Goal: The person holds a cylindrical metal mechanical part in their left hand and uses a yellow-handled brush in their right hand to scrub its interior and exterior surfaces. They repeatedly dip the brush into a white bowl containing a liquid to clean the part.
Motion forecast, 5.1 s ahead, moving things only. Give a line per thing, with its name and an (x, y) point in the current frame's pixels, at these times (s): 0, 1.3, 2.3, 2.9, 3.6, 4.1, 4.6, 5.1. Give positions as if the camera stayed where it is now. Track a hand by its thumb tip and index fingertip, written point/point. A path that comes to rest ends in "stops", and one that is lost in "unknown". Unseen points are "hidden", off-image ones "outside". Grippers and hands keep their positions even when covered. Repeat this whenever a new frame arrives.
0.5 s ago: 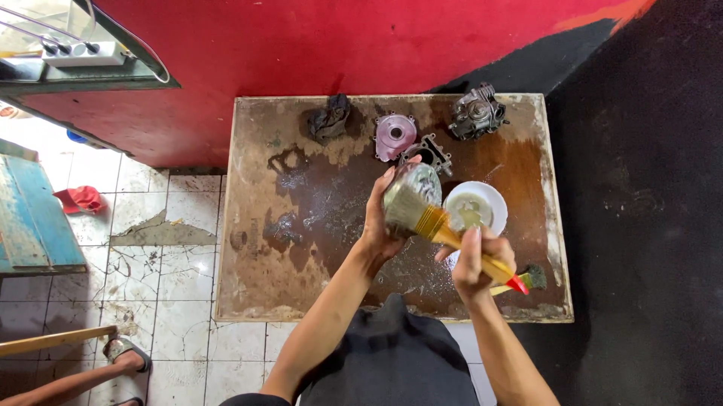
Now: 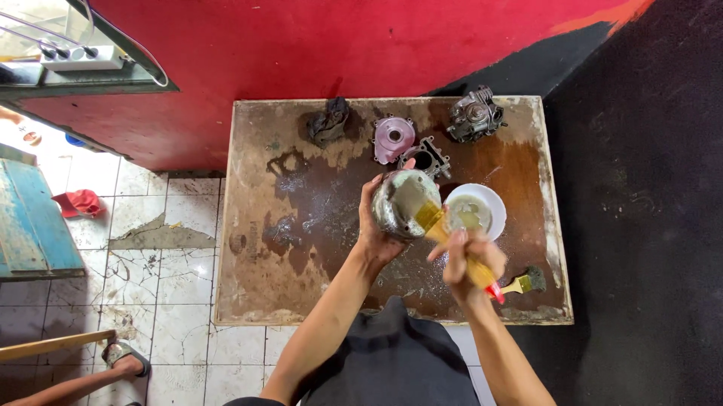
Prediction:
round metal flywheel rotor: (404, 203) (392, 194) (393, 198) (390, 201) (390, 205) (400, 202) (397, 206) (408, 204)
yellow brush with red tip: (447, 239) (468, 235) (437, 267) (442, 269) (466, 243) (438, 276) (449, 242) (434, 266)
left hand: (375, 175)/(415, 159) (355, 175)/(394, 158) (357, 174)/(398, 156) (356, 176)/(396, 161) (359, 177)/(394, 161) (380, 251)/(379, 169) (366, 173)/(423, 181) (389, 185)/(404, 185)
right hand: (459, 237)/(460, 255) (476, 234)/(474, 251) (458, 248)/(451, 266) (462, 253)/(456, 271) (478, 238)/(466, 255) (457, 255)/(450, 278) (460, 237)/(455, 253) (439, 258)/(441, 268)

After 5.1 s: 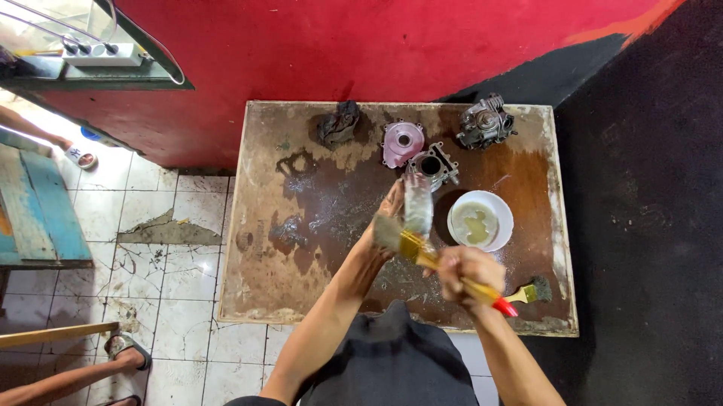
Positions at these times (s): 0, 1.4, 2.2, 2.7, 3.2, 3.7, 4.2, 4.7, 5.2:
round metal flywheel rotor: (417, 205) (406, 196) (397, 195) (403, 190) (412, 202) (417, 211) (414, 213) (416, 215) (408, 225)
yellow brush with red tip: (443, 268) (476, 248) (470, 272) (436, 268) (449, 251) (450, 243) (444, 251) (448, 249) (453, 257)
left hand: (399, 185)/(414, 186) (374, 170)/(405, 176) (360, 170)/(415, 155) (363, 166)/(411, 162) (368, 176)/(406, 159) (383, 186)/(414, 164) (382, 187)/(410, 165) (379, 185)/(417, 181) (373, 191)/(408, 178)
right hand: (448, 261)/(449, 271) (488, 249)/(481, 261) (487, 264)/(486, 280) (458, 257)/(455, 276) (460, 247)/(457, 261) (444, 231)/(439, 248) (448, 239)/(448, 254) (456, 241)/(455, 258) (448, 241)/(441, 249)

